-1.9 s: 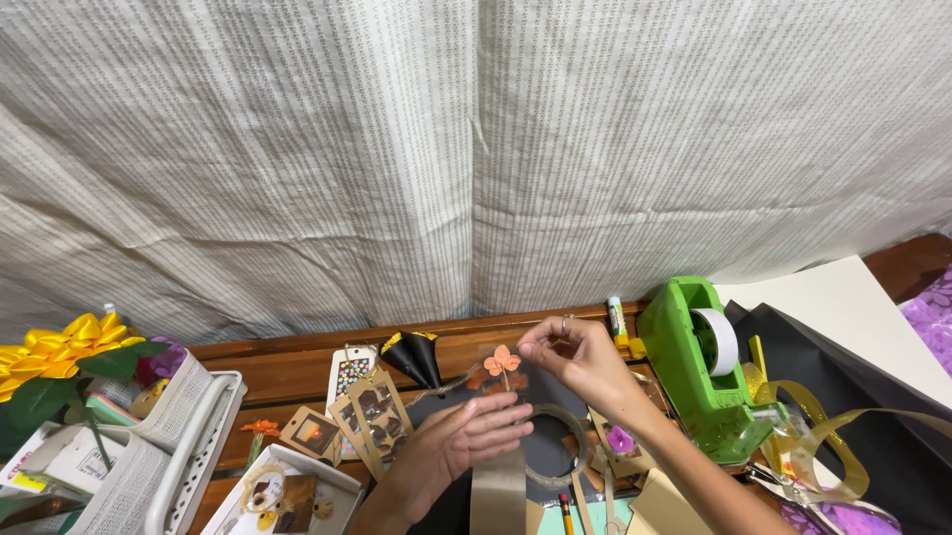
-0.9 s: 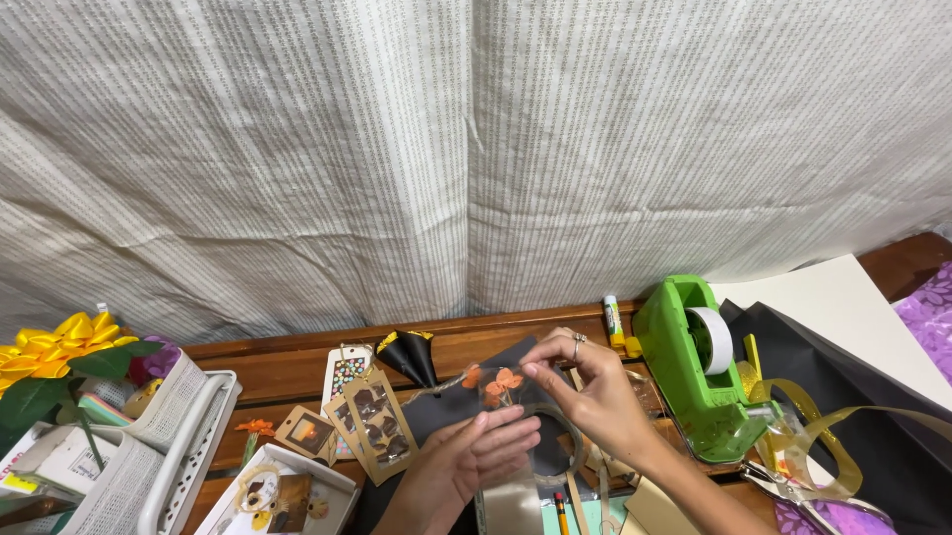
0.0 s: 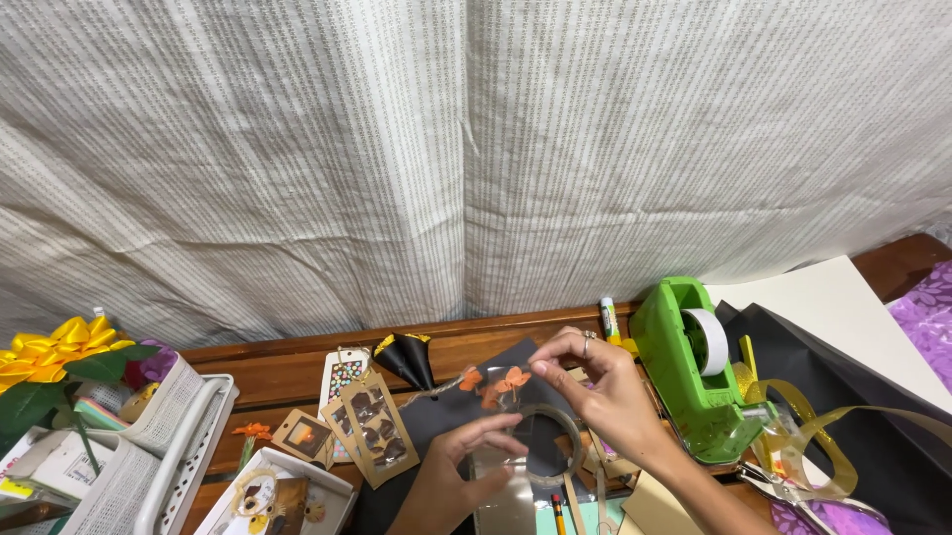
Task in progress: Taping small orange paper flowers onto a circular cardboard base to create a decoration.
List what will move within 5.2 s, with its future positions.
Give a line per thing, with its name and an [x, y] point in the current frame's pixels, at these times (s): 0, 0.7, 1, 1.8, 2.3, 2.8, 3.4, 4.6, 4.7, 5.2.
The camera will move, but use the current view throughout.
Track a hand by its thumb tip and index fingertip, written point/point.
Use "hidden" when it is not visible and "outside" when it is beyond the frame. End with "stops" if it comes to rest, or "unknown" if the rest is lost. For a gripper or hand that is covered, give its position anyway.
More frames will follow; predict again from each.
small orange flower with stem: [512, 380] [501, 363] [502, 374] [501, 396] [498, 370] [499, 373] [503, 380] [504, 369] [505, 369] [501, 394]
left hand: [515, 466]/[521, 413] [469, 404]/[522, 406] [469, 404]/[521, 403] [467, 404]/[522, 411] [483, 420]/[497, 390] [491, 420]/[518, 413] stops
right hand: [532, 366]/[529, 366] [522, 352]/[519, 356] [525, 368]/[518, 362] [525, 397]/[518, 387] [521, 368]/[517, 357] [522, 369]/[517, 361] [528, 376]/[521, 368] [535, 386]/[525, 377] [537, 370]/[528, 363] [530, 403]/[523, 392]

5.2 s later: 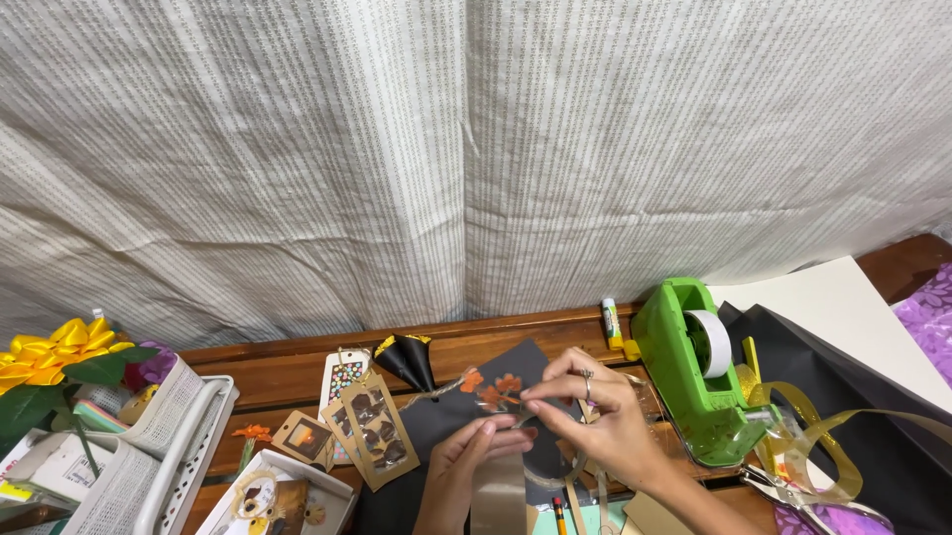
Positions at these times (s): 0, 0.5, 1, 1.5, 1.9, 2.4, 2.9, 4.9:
wide clear packing tape roll: [498, 499] [499, 500] [498, 500] [497, 499] [498, 500] [498, 489] [504, 499] [531, 493]
small orange flower with stem: [500, 397] [502, 418] [501, 425] [501, 424] [497, 370] [515, 380] [511, 384] hidden
left hand: [490, 417]/[520, 417] [490, 420]/[519, 428] [489, 422]/[518, 426] [490, 417]/[527, 429] [488, 425]/[528, 426] [521, 501]/[519, 432] [505, 518]/[509, 446] outside/[522, 449]
right hand: [529, 407]/[522, 396] [534, 431]/[526, 421] [531, 443]/[522, 434] [534, 424]/[527, 417] [525, 356]/[520, 356] [547, 372]/[542, 373] [541, 376]/[537, 376] unknown

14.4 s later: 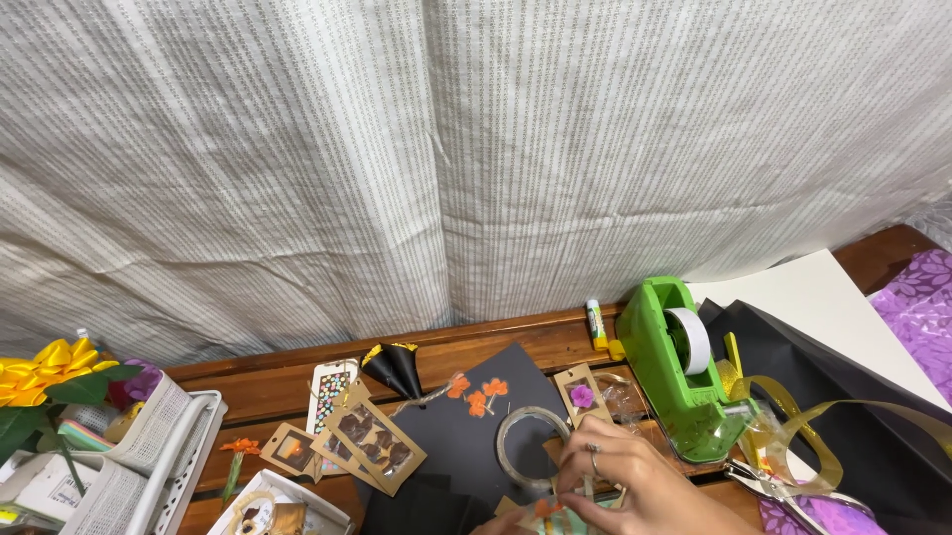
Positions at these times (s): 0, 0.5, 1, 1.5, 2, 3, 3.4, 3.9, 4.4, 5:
small orange flower with stem: [547, 510] [550, 479] [541, 455] [536, 443] [546, 442] [510, 439] [504, 434] [494, 395] [486, 390] [482, 406]
right hand: [551, 495]/[564, 501] [566, 464]/[570, 472] [561, 451]/[568, 459] [556, 440]/[561, 448] [575, 447]/[573, 444] [534, 433]/[530, 434] [523, 426]/[523, 430] [514, 389]/[513, 392] [504, 386]/[504, 386] [501, 408]/[495, 398]

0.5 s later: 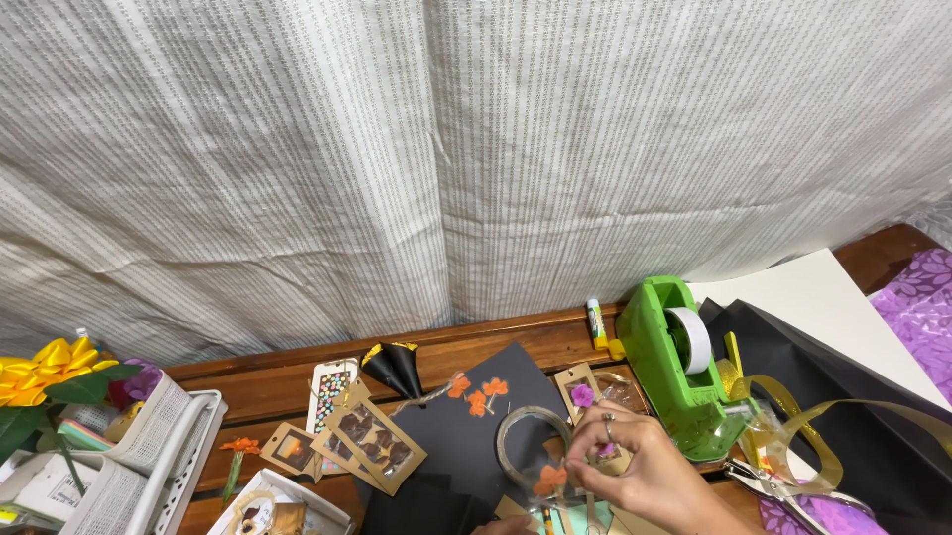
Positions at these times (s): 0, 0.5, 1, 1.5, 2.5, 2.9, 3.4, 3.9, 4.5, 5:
small orange flower with stem: [550, 480] [542, 456] [537, 444] [547, 443] [511, 440] [505, 435] [494, 396] [487, 391] [482, 407] [486, 422]
right hand: [566, 465]/[571, 473] [562, 452]/[569, 460] [557, 441]/[562, 449] [575, 448]/[573, 445] [535, 434]/[530, 435] [524, 427]/[524, 431] [515, 390]/[513, 393] [505, 387]/[504, 387] [502, 408]/[495, 399] [507, 427]/[500, 422]

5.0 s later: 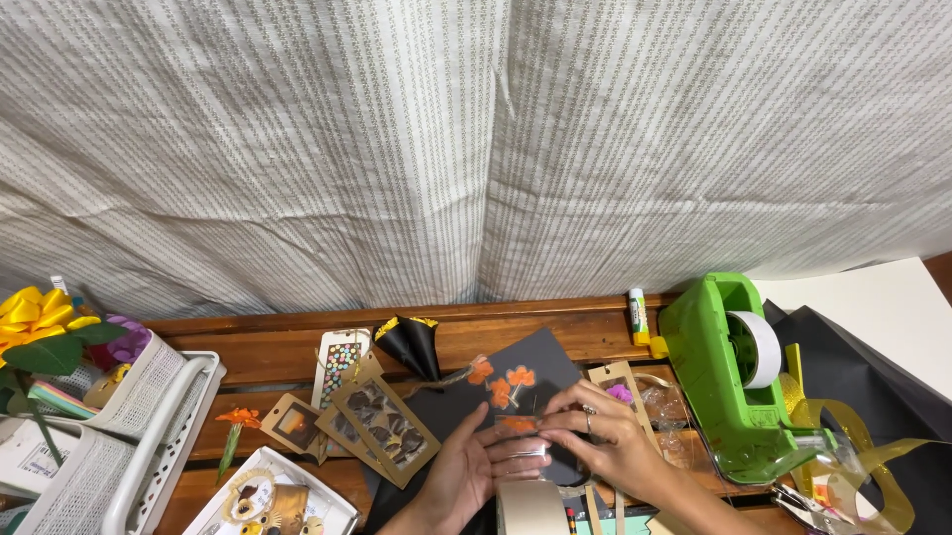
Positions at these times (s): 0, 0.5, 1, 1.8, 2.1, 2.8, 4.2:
small orange flower with stem: [516, 425] [516, 431] [518, 439] [521, 443] stops
left hand: [486, 405]/[532, 431] [492, 405]/[535, 430] [499, 411]/[532, 429] [512, 413]/[531, 434] stops
right hand: [543, 437]/[536, 430] [543, 450]/[536, 443] [545, 450]/[542, 454] [541, 461]/[540, 454] stops

